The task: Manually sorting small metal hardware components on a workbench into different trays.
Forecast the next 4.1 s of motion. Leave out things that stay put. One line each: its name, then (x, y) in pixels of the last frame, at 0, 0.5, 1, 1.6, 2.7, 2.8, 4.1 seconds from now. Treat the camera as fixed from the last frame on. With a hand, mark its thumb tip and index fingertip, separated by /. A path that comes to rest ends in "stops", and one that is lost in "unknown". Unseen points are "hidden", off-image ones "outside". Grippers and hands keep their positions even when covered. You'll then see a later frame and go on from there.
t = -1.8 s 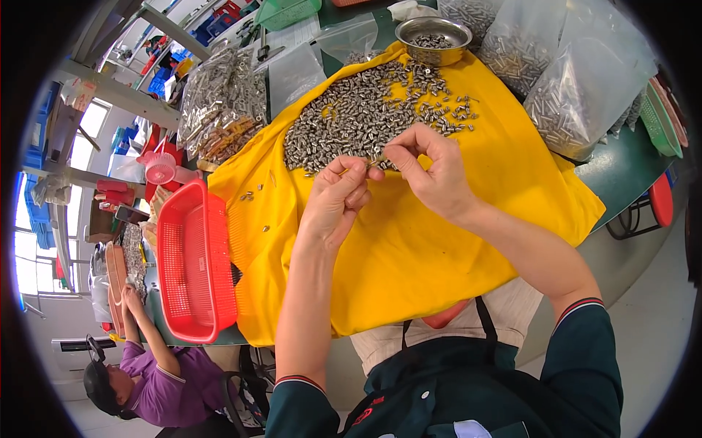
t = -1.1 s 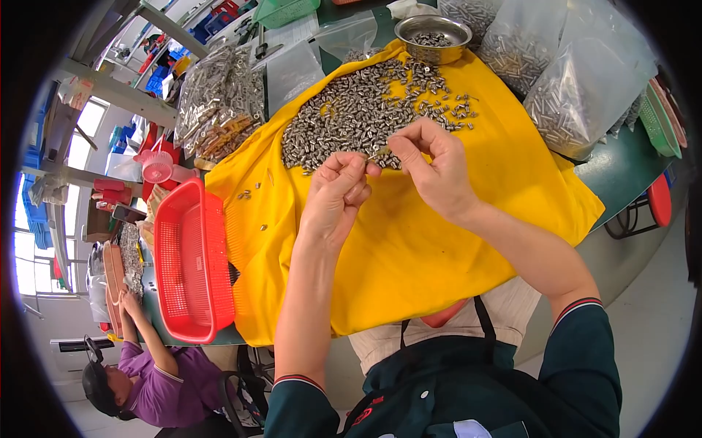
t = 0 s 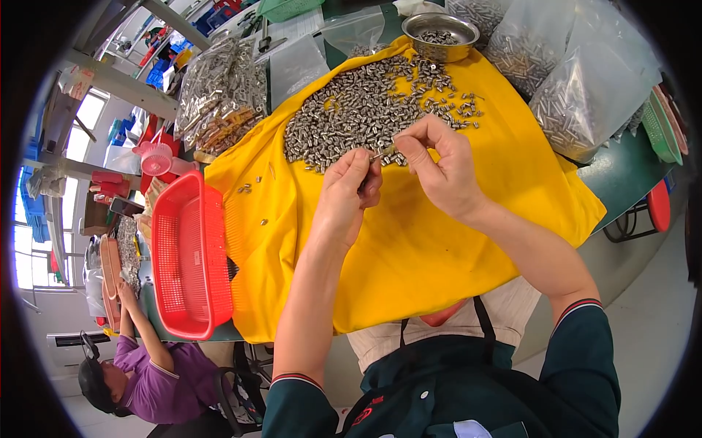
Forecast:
thin metal gauge pin: (387, 151) (389, 145) (391, 145) (386, 152) (408, 121) (409, 120) (396, 135)
handful of small metal parts: (362, 183) (363, 181) (364, 180) (366, 176) hidden hidden (372, 159)
left hand: (359, 148)/(374, 169) (357, 146)/(370, 172) (350, 143)/(368, 174) (360, 147)/(370, 177) (366, 161)/(361, 153) (365, 159)/(361, 152) (363, 154)/(369, 151)
right hand: (396, 144)/(403, 147) (403, 128)/(408, 138) (400, 137)/(404, 141) (393, 146)/(399, 149) (413, 113)/(418, 123) (414, 114)/(418, 123) (403, 133)/(408, 137)

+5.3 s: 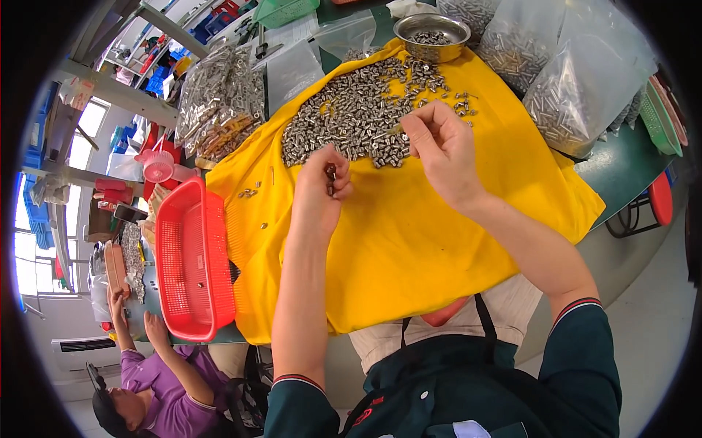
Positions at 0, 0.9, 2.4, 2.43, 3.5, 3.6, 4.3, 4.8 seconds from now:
thin metal gauge pin: (395, 130) (381, 151) (380, 153) (380, 153) (397, 129) (389, 137) (380, 153) (382, 149)
handful of small metal parts: (330, 178) (362, 163) (349, 194) (349, 194) (343, 177) (342, 175) (343, 191) (343, 191)
left hand: (336, 147)/(337, 159) (353, 160)/(356, 154) (352, 158)/(360, 155) (351, 159)/(359, 156) (364, 154)/(364, 155) (345, 153)/(348, 155) (353, 159)/(357, 153) (351, 156)/(355, 151)
right hand: (402, 122)/(406, 130) (389, 141)/(397, 146) (387, 144)/(395, 147) (387, 144)/(394, 147) (402, 124)/(407, 131) (398, 130)/(403, 136) (389, 140)/(395, 145) (392, 139)/(398, 142)

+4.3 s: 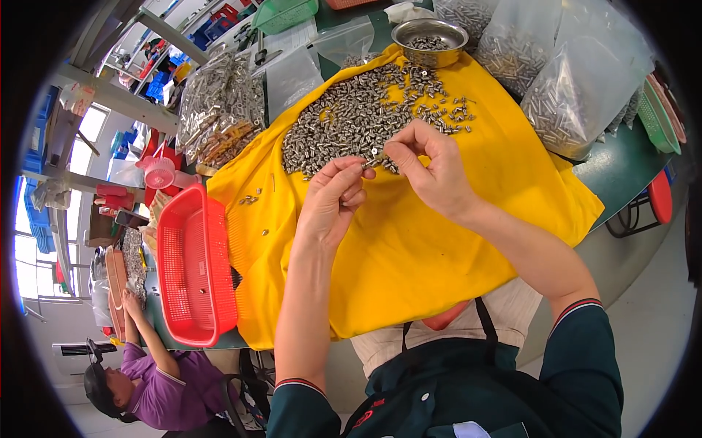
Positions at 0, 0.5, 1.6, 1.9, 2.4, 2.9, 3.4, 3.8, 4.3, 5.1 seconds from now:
thin metal gauge pin: (378, 160) (381, 156) (376, 162) (402, 125) (389, 137) (381, 154) (377, 161) (390, 138) (379, 156) (400, 129)
handful of small metal parts: (342, 198) (343, 198) (344, 202) (341, 184) (342, 191) (343, 199) (344, 200) (345, 198) (344, 205) (342, 184)
left hand: (352, 166)/(356, 160) (350, 163)/(354, 158) (353, 168)/(353, 165) (342, 155)/(345, 159) (374, 170)/(370, 164) (351, 161)/(357, 165) (351, 165)/(358, 165) (352, 162)/(359, 162) (348, 161)/(359, 158) (338, 155)/(342, 159)
right hand: (387, 148)/(393, 152) (390, 147)/(396, 149) (383, 155)/(391, 156) (406, 123)/(407, 132) (397, 128)/(401, 136) (389, 145)/(395, 149) (384, 154)/(390, 155) (393, 138)/(397, 143) (388, 148)/(393, 151) (406, 120)/(411, 130)

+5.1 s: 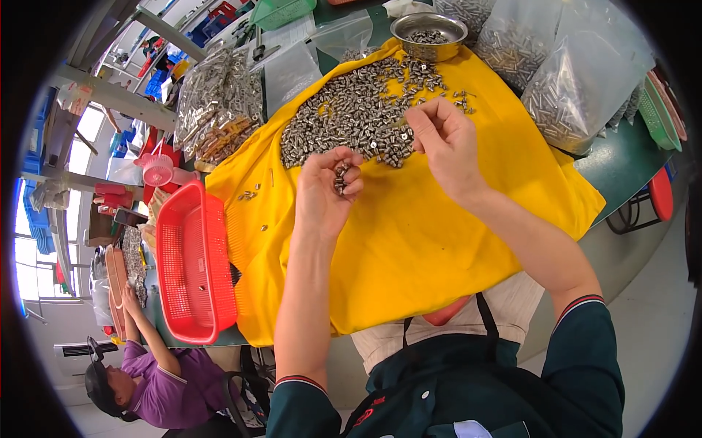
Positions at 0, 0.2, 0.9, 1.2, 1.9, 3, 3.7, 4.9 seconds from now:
thin metal gauge pin: (398, 123) (392, 128) (380, 143) (379, 146) (383, 138) (391, 130) (377, 147) (381, 138)
handful of small metal parts: (340, 180) (356, 171) (356, 154) (359, 155) (342, 191) (335, 180) (339, 188) (337, 191)
left hand: (336, 150)/(340, 154) (369, 161)/(368, 157) (344, 153)/(354, 154) (349, 154)/(356, 156) (342, 152)/(350, 155) (334, 148)/(342, 154) (344, 153)/(345, 159) (345, 152)/(353, 154)
right hand: (404, 114)/(409, 124) (398, 119)/(403, 129) (389, 138)/(394, 142) (387, 139)/(393, 142) (393, 133)/(398, 138) (396, 127)/(400, 133) (386, 138)/(393, 142) (391, 130)/(396, 135)

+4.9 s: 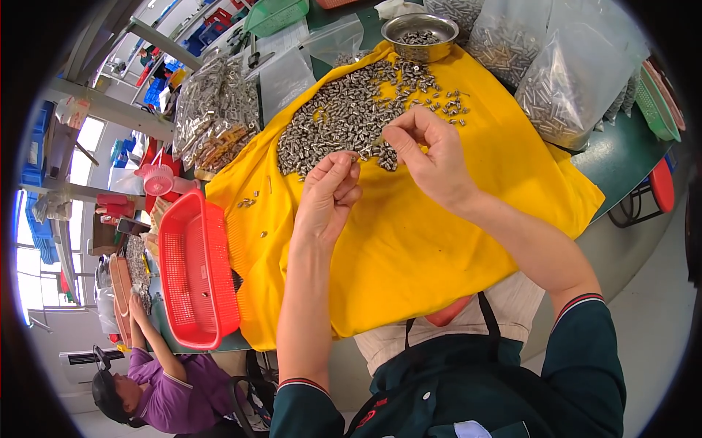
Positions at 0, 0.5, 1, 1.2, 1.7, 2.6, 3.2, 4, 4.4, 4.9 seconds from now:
thin metal gauge pin: (376, 141) (378, 140) (379, 142) (380, 141) (372, 153) (372, 156) (368, 158) (383, 125) (387, 123) (381, 140)
handful of small metal parts: (335, 195) (233, 198) (306, 178) (339, 171) (333, 198) (334, 201) (337, 201) (234, 265) (198, 290) (198, 290)
small metal part: (354, 158) (299, 176) (256, 193) stops
left hand: (342, 156)/(350, 157) (249, 174)/(248, 174) (355, 168)/(354, 163) (353, 163)/(351, 161) (342, 162)/(350, 158) (340, 160)/(349, 159) (343, 161)/(344, 166) (181, 253)/(180, 249) (345, 159)/(344, 154) (351, 154)/(353, 151)
right hand: (386, 133)/(391, 138) (385, 133)/(390, 140) (386, 133)/(391, 139) (386, 134)/(391, 140) (378, 145)/(386, 149) (380, 146)/(388, 149) (376, 153)/(382, 155) (390, 117)/(395, 128) (395, 117)/(400, 125) (391, 132)/(395, 138)

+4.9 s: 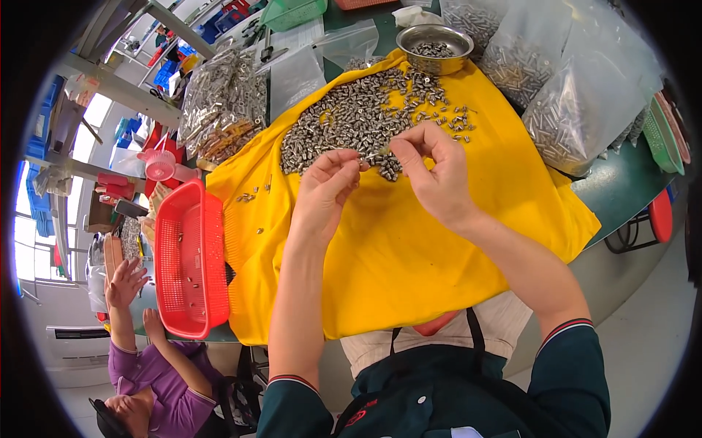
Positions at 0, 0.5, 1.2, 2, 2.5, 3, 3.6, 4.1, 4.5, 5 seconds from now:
right hand: (393, 144)/(397, 150) (385, 154)/(390, 156) (395, 142)/(399, 147) (384, 155)/(388, 159) (394, 137)/(397, 144) (394, 140)/(398, 146) (385, 149)/(392, 156) (396, 137)/(400, 144) (387, 150)/(392, 154) (385, 152)/(391, 157)

